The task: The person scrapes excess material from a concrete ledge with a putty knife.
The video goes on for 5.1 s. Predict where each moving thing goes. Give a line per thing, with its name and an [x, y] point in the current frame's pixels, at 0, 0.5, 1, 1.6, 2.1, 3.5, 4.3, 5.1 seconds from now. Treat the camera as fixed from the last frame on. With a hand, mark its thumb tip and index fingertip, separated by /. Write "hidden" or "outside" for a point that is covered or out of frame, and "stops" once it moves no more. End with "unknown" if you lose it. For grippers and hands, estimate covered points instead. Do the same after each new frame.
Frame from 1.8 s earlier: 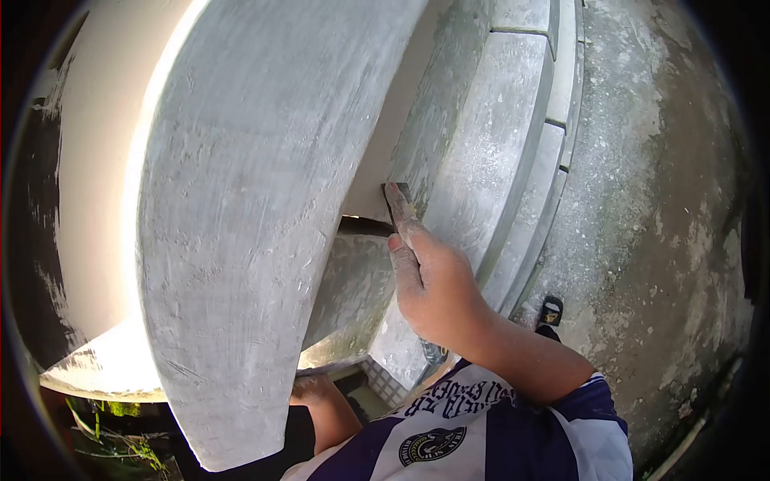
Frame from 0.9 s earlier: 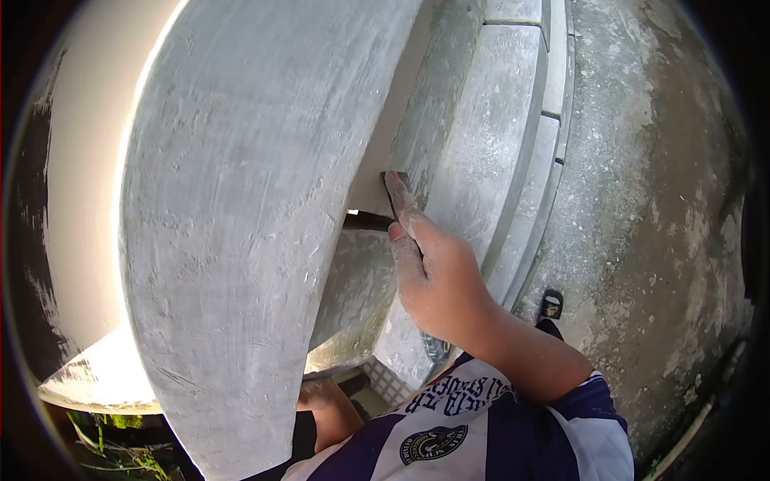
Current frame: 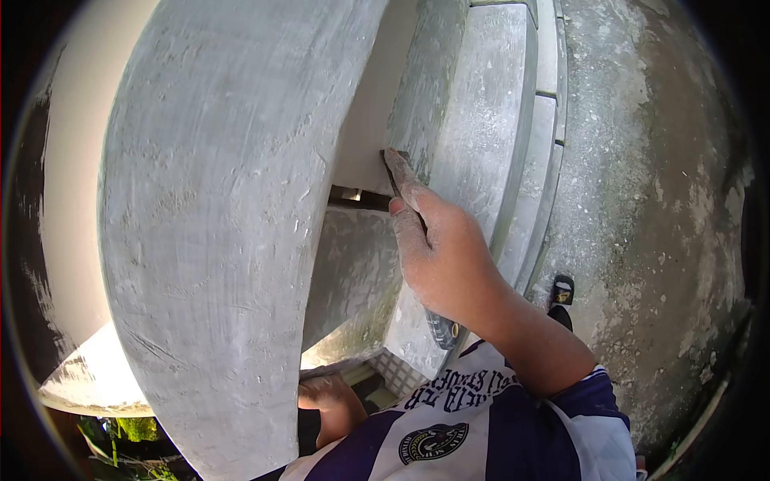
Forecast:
putty knife with dark handle: [442, 327] [450, 323] [452, 321] [448, 320] [439, 331] [430, 316] [440, 291] [446, 266]
small white rolled tube: hidden hidden [407, 469] outside hidden [432, 344] [437, 330] [438, 328]
right hand: [396, 212]/[393, 203] [399, 209]/[399, 201] [403, 212]/[401, 212] [399, 212]/[397, 195] [399, 219]/[400, 171] [397, 197]/[391, 174] [403, 170]/[398, 160] [411, 151]/[406, 139]

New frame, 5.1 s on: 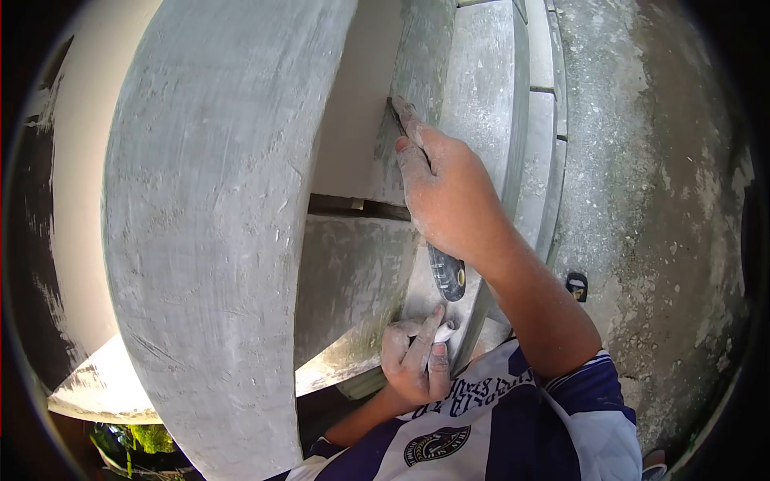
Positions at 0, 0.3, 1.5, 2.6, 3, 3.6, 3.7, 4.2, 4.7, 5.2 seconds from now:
putty knife with dark handle: [446, 269] [445, 303] [429, 298] [444, 292] [445, 263] [450, 241] [454, 209] [451, 276] [452, 255] [450, 265]
right hand: [404, 157]/[400, 146] [401, 187]/[393, 164] [393, 177]/[387, 164] [403, 163]/[398, 144] [403, 147]/[401, 138] [410, 119]/[407, 111] [413, 97]/[410, 103] [405, 155]/[401, 149] [403, 131]/[402, 131] [404, 139]/[399, 128]

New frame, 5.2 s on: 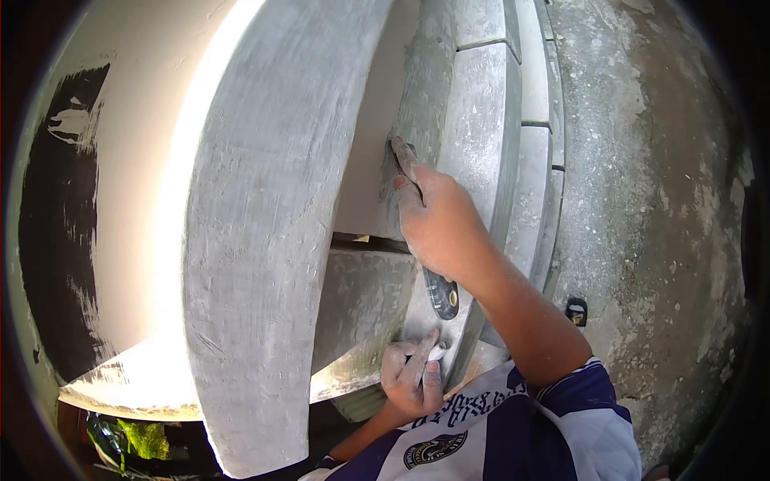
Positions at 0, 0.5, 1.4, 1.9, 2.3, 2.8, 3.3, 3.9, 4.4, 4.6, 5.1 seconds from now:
putty knife with dark handle: [442, 292] [446, 242] [456, 247] [455, 212] [457, 188] [456, 240] [453, 187] [461, 226] [475, 311] [461, 327] [439, 326]
right hand: [404, 185]/[401, 173] [409, 137]/[407, 142] [412, 134]/[413, 121] [412, 110]/[410, 119] [418, 99]/[418, 100] [411, 130]/[414, 133] [421, 98]/[410, 103] [417, 121]/[422, 117] [421, 214]/[428, 203] [416, 231]/[422, 209] [409, 225]/[415, 209]

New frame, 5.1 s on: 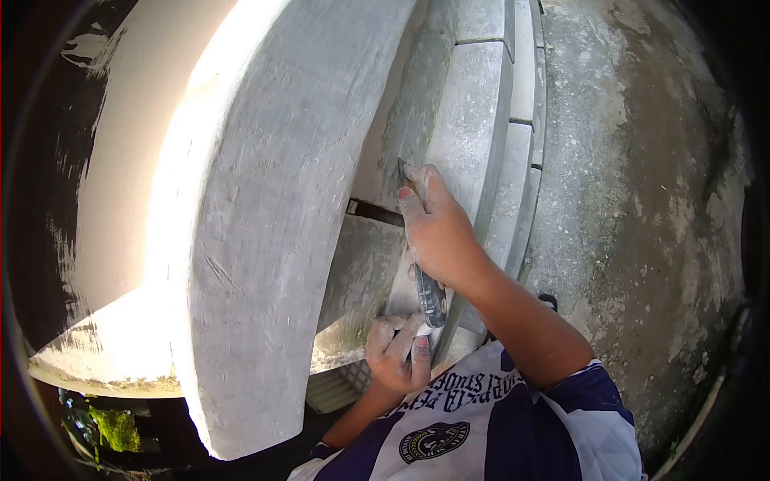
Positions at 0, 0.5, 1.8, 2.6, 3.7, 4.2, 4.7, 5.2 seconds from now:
putty knife with dark handle: [430, 296] [427, 303] [430, 294] [424, 307] [429, 337] [418, 344] [418, 330] [430, 329]
right hand: [405, 194]/[409, 182] [404, 207]/[408, 195] [408, 191]/[410, 175] [400, 197]/[404, 176] [388, 233]/[389, 203] [386, 243]/[389, 214] [387, 229]/[391, 199] [397, 228]/[398, 201]

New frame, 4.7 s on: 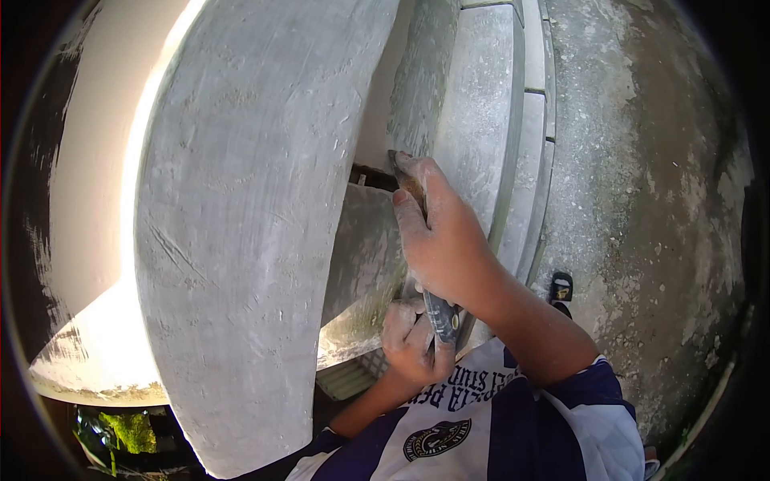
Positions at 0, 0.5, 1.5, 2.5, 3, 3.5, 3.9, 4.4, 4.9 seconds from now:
putty knife with dark handle: [440, 314] [454, 312] [451, 311] [454, 315] [456, 321] [445, 270] [453, 262] [449, 294] [445, 248]
right hand: [401, 200]/[403, 167] [412, 198]/[411, 169] [405, 193]/[407, 164] [407, 200]/[405, 168] [409, 209]/[412, 184] [413, 152]/[417, 144] [420, 154]/[421, 137] [407, 175]/[405, 141] [405, 136]/[409, 111]

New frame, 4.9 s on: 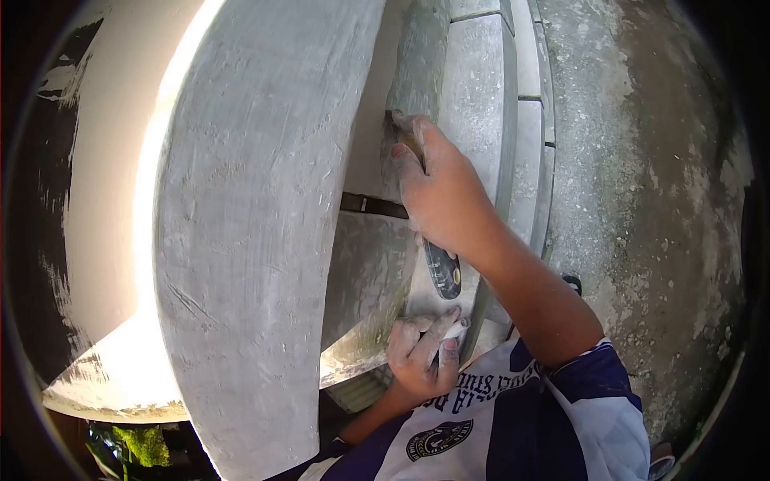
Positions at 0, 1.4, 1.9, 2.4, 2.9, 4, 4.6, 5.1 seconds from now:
putty knife with dark handle: [443, 268] [446, 303] [445, 322] [441, 303] [441, 293] [441, 276] [444, 306] [442, 288]
right hand: [398, 162]/[401, 135] [396, 191]/[401, 163] [391, 204]/[398, 173] [394, 197]/[395, 168] [401, 171]/[402, 143] [402, 153]/[405, 125] [395, 193]/[394, 154] [395, 171]/[405, 142]

